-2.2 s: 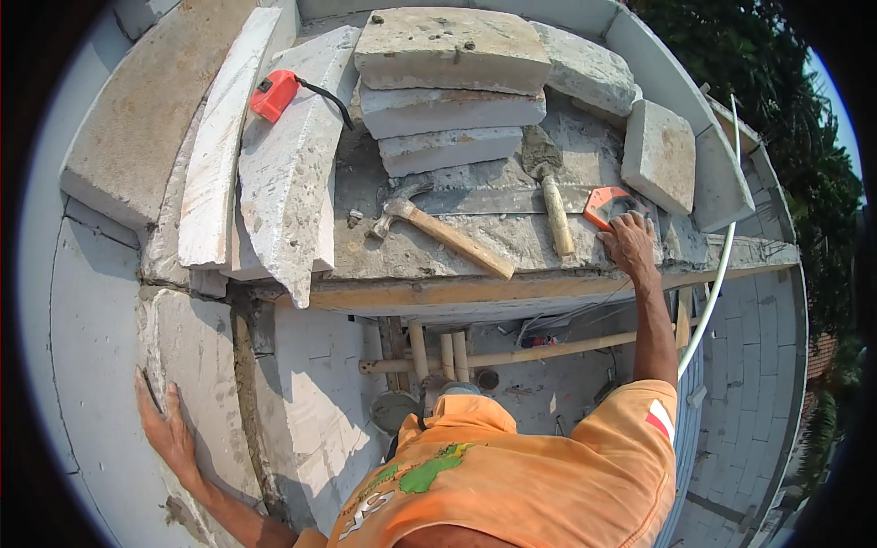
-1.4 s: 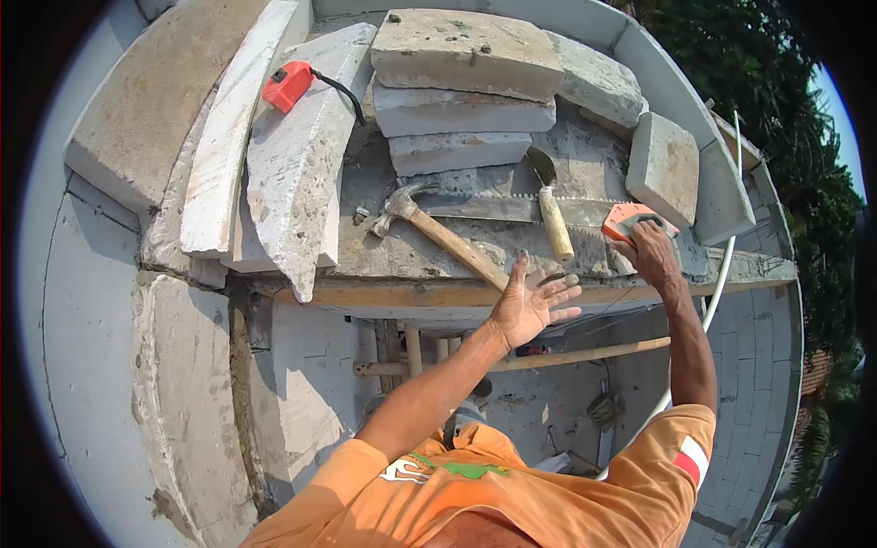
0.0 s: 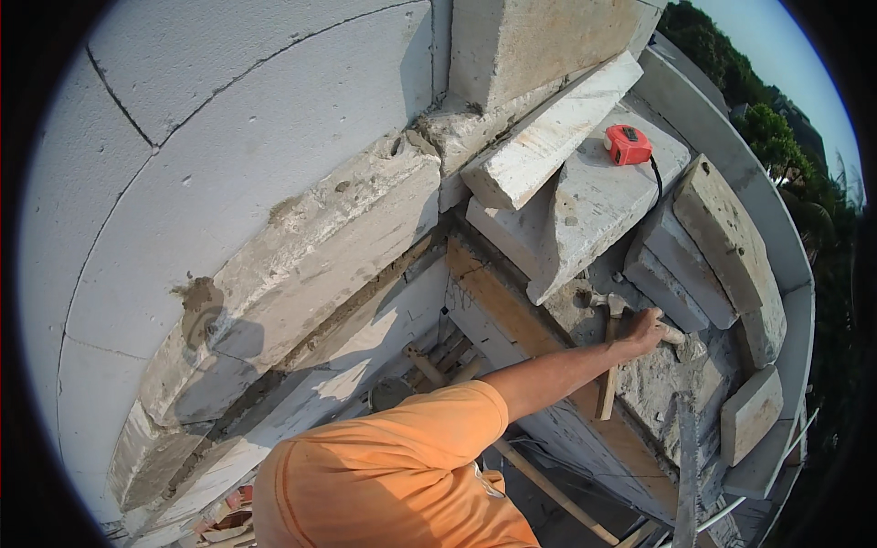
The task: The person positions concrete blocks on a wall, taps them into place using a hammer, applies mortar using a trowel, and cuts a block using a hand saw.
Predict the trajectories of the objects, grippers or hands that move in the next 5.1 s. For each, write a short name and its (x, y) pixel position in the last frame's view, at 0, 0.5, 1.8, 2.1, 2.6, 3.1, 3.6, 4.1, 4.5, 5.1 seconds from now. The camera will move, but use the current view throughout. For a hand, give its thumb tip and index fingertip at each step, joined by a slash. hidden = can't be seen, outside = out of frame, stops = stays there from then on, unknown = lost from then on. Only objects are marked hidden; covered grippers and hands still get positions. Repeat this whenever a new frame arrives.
hand saw with orange handle: (687, 500) (762, 486) (768, 330) (745, 262) (599, 249) (588, 257) (580, 241) (594, 254) (598, 235) (600, 248)
left hand: (666, 331)/(661, 314) (657, 337)/(659, 320) (473, 226)/(448, 174) (511, 228)/(481, 183) (565, 214)/(518, 186) (537, 213)/(480, 170) (536, 207)/(475, 168) (548, 208)/(489, 170) (541, 197)/(482, 161) (554, 210)/(494, 169)
right hand: (674, 501)/(675, 508) (684, 479)/(680, 483) (686, 426)/(671, 432) (665, 410)/(657, 424) (658, 397)/(679, 416) (654, 386)/(671, 401) (655, 375)/(676, 391) (673, 384)/(693, 400) (676, 365)/(697, 377) (675, 381)/(696, 395)

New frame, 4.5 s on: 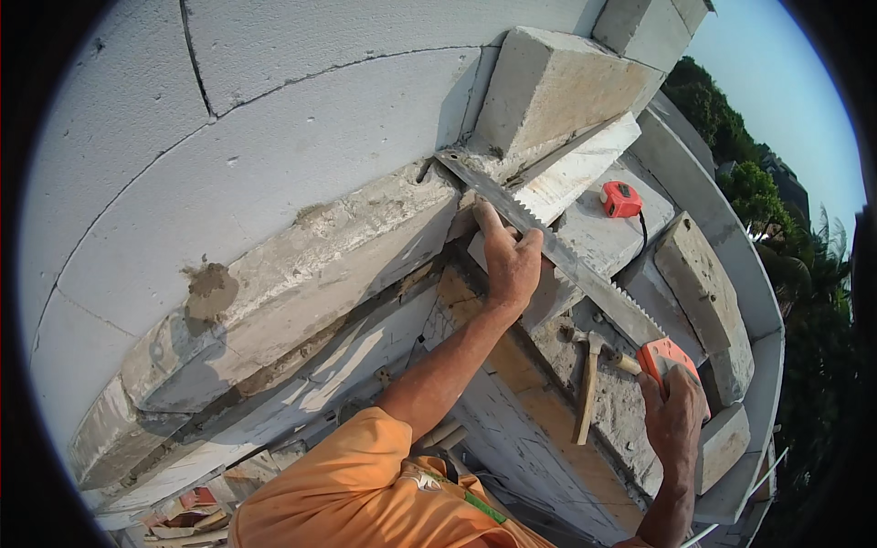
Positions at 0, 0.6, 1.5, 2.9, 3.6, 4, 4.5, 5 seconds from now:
hand saw with orange handle: (578, 271) (580, 282) (572, 262) (595, 283) (585, 280) (586, 280) (585, 283) (597, 283)
left hand: (530, 235)/(479, 198) (542, 248)/(490, 206) (532, 234)/(481, 202) (540, 238)/(491, 204) (537, 240)/(488, 205) (531, 234)/(483, 204) (534, 236)/(488, 204) (549, 235)/(498, 200)

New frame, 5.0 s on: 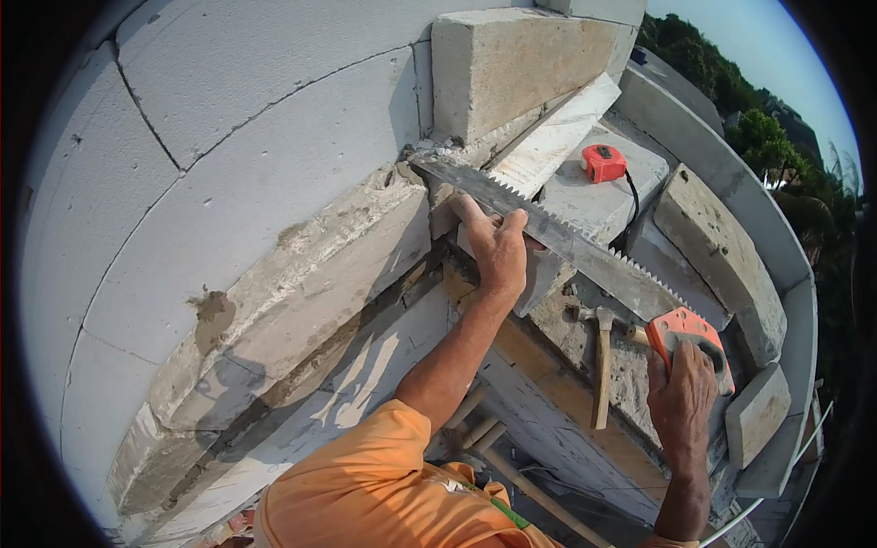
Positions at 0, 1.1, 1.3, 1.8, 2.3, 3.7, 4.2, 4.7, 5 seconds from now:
hand saw with orange handle: (580, 253) (567, 227) (565, 228) (582, 220) (569, 217) (582, 228) (575, 232) (570, 230) (554, 244)
left hand: (519, 212)/(467, 188) (534, 172)/(497, 146) (539, 170)/(518, 158) (555, 166)/(532, 164) (540, 167)/(519, 165) (557, 181)/(537, 176) (548, 175)/(532, 179) (542, 170)/(526, 176) (528, 184)/(514, 188)
right hand: (655, 357)/(671, 365) (666, 387)/(690, 353) (681, 366)/(703, 341) (696, 329)/(703, 316) (687, 321)/(693, 308) (696, 333)/(701, 318) (687, 337)/(692, 327) (693, 338)/(696, 330) (690, 397)/(701, 375)

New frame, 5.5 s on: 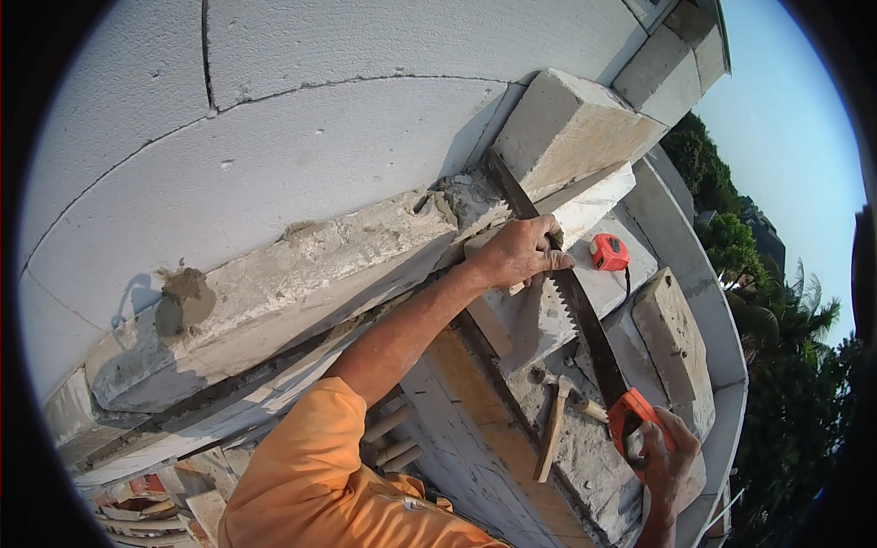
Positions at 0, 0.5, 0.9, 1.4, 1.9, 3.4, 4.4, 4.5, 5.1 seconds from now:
hand saw with orange handle: (581, 311) (568, 326) (590, 316) (580, 315) (543, 335) (573, 348) (579, 309) (583, 310) (589, 310)
left hand: (573, 263)/(555, 247) (558, 262)/(537, 227) (571, 256)/(550, 234) (571, 256)/(548, 231) (538, 271)/(525, 246) (534, 308)/(525, 293) (531, 268)/(522, 263) (532, 269)/(523, 264) (524, 262)/(514, 260)
right hand: (646, 429)/(655, 417) (637, 433)/(631, 423) (654, 442)/(663, 427) (647, 417)/(646, 409) (607, 468)/(615, 453) (614, 494)/(626, 479) (641, 439)/(651, 419) (646, 440)/(655, 420) (676, 444)/(688, 422)

